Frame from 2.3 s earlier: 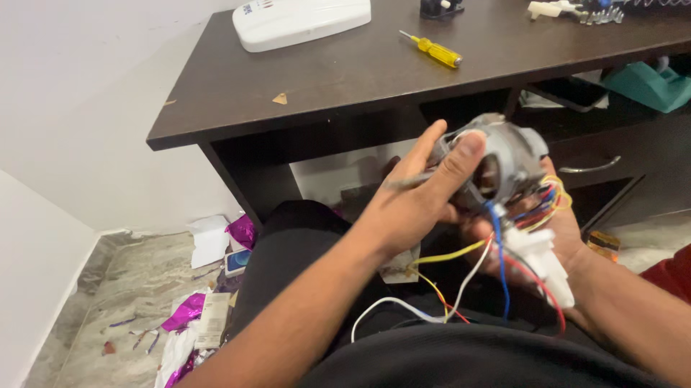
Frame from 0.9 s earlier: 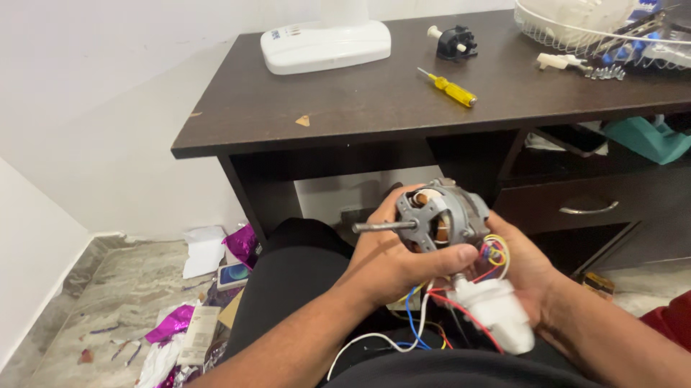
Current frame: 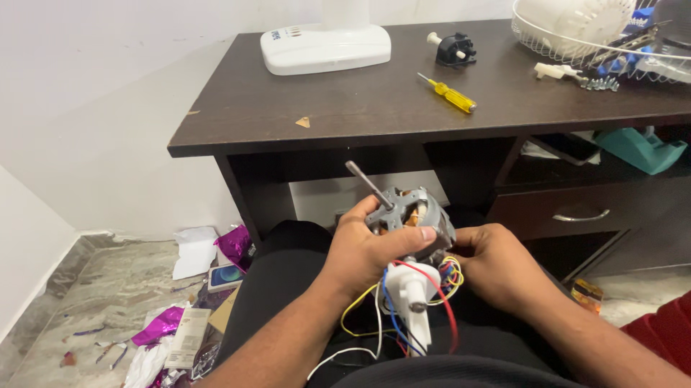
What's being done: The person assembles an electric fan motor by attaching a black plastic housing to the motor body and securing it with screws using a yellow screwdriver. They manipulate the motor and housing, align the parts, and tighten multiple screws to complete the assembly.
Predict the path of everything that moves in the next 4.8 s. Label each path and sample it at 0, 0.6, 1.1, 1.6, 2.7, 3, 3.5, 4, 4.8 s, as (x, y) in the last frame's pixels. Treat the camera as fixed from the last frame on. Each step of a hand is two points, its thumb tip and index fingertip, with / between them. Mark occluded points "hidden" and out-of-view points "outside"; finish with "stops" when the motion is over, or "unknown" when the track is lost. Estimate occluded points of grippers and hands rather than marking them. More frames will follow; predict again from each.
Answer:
grey fan motor with wires and white bracket: (415, 224) (415, 226) (398, 228) (398, 239) (405, 246) (409, 249) (418, 258) (404, 249) (409, 238)
left hand: (425, 234)/(415, 207) (422, 234)/(416, 209) (421, 255)/(395, 228) (423, 266)/(397, 230) (421, 277)/(400, 231) (425, 278)/(405, 237) (436, 288)/(415, 235) (424, 282)/(403, 249) (428, 251)/(418, 232)
right hand: (432, 256)/(433, 257) (430, 260)/(430, 259) (430, 226)/(430, 208) (412, 237)/(406, 217) (414, 229)/(411, 218) (419, 225)/(409, 217) (420, 220)/(409, 216) (411, 232)/(417, 228) (452, 198)/(432, 210)

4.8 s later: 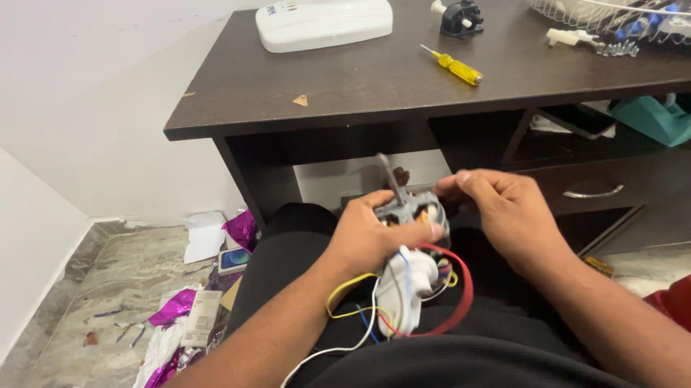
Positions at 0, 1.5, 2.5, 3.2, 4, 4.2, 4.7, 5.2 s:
grey fan motor with wires and white bracket: (416, 218) (389, 194) (474, 149) (556, 159) (523, 168) (462, 171) (349, 174) (368, 168)
left hand: (436, 230)/(425, 211) (361, 165)/(393, 178) (503, 187)/(472, 128) (525, 156)/(462, 106) (485, 214)/(475, 209) (435, 159)/(472, 177) (305, 157)/(380, 154) (324, 154)/(401, 155)
right hand: (462, 174)/(441, 188) (431, 213)/(434, 215) (556, 188)/(489, 180) (626, 165)/(536, 167) (506, 198)/(532, 152) (442, 224)/(492, 114) (422, 208)/(420, 187) (399, 254)/(417, 241)

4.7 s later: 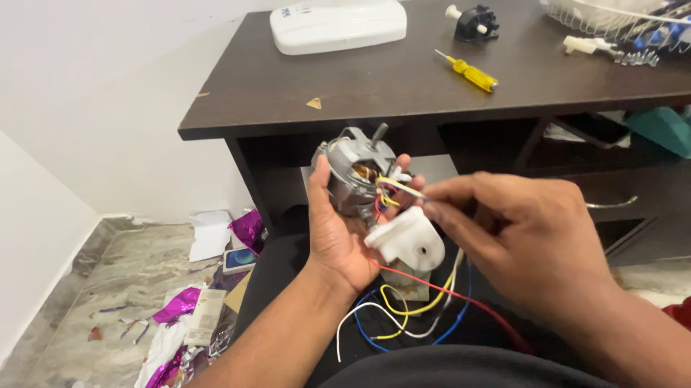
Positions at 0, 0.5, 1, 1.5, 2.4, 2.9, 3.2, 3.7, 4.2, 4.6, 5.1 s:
grey fan motor with wires and white bracket: (360, 175) (378, 170) (388, 168) (360, 173) (381, 182) stops
black plastic gearbox housing: (480, 24) (480, 24) (480, 24) (480, 24) (480, 24) (465, 28) outside outside outside stops
black gearbox cover with white knob shaft: (461, 19) (461, 19) (461, 19) (461, 19) (461, 19) (464, 20) (466, 21) (461, 8) outside (471, 2) (465, 20)
left hand: (317, 157)/(391, 156) (336, 154)/(412, 158) (338, 152)/(422, 158) (304, 160)/(402, 147) (325, 164)/(420, 197) (330, 162)/(421, 199) stops
right hand: (433, 211)/(431, 190) (408, 256)/(426, 244) (380, 291)/(392, 323) (405, 320)/(395, 242) outside/(498, 11) (466, 16)/(484, 27) outside (469, 4)/outside (460, 9)/outside (468, 7)/(483, 7) (476, 6)/(490, 0)

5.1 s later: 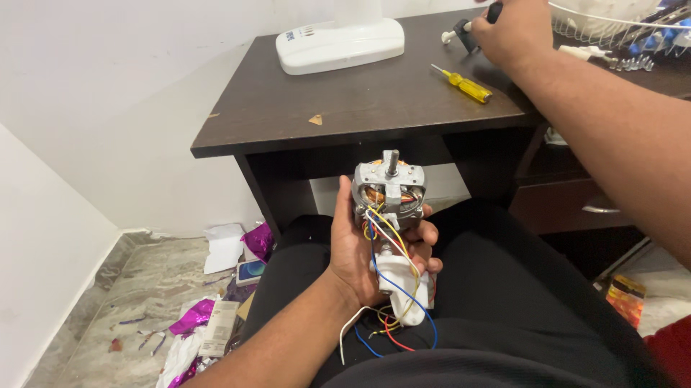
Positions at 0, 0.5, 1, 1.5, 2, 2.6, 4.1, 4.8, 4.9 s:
grey fan motor with wires and white bracket: (389, 196) (389, 194) (389, 194) (389, 194) (387, 190) (408, 203) (510, 246) (478, 274) (478, 271)
black plastic gearbox housing: (493, 13) (496, 8) outside outside (497, 51) (469, 178) (552, 189) (526, 237) (520, 233)
left hand: (339, 176)/(426, 209) (338, 175)/(426, 208) (340, 176)/(428, 209) (339, 175)/(425, 208) (339, 169)/(425, 204) (368, 175)/(438, 211) (471, 203)/(560, 308) (448, 226)/(430, 274) (458, 221)/(460, 277)
right hand: (476, 20)/(488, 14) (473, 20)/(483, 15) outside outside (544, 8)/outside (432, 204)/(477, 164) (551, 217)/(578, 178) (520, 266)/(546, 239) (520, 278)/(542, 244)

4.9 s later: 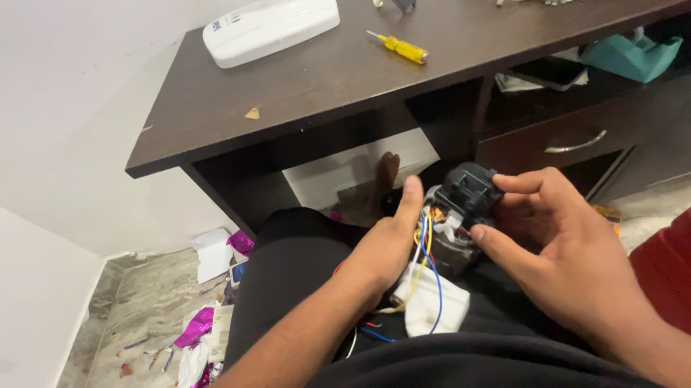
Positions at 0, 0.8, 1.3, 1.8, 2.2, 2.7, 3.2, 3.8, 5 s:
grey fan motor with wires and white bracket: (446, 235) (448, 238) (452, 234) (448, 234) (405, 151) outside outside (308, 7) (302, 10)
black plastic gearbox housing: (471, 192) (475, 191) (478, 186) (472, 187) (440, 74) outside outside outside outside
left hand: (416, 189)/(432, 244) (430, 196)/(453, 225) (431, 199)/(451, 167) (454, 180)/(475, 186) (392, 76)/(418, 87) outside outside outside outside
right hand: (484, 235)/(501, 196) (479, 236)/(500, 190) (480, 220)/(508, 188) (470, 244)/(495, 190) (459, 168)/(481, 63) outside outside outside outside

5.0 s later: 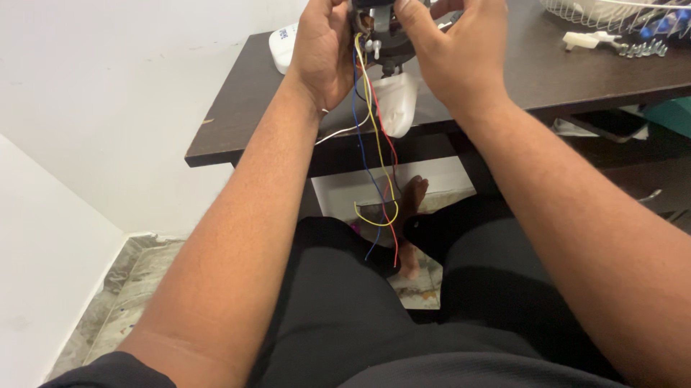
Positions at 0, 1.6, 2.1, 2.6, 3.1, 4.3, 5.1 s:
grey fan motor with wires and white bracket: (384, 41) (384, 45) (394, 41) (398, 36) (401, 36) (405, 40) (404, 42)
black plastic gearbox housing: (382, 6) (379, 15) (396, 4) outside outside outside outside
left hand: outside/(391, 1) outside/(400, 11) outside/(415, 11) outside outside outside outside/(426, 0)

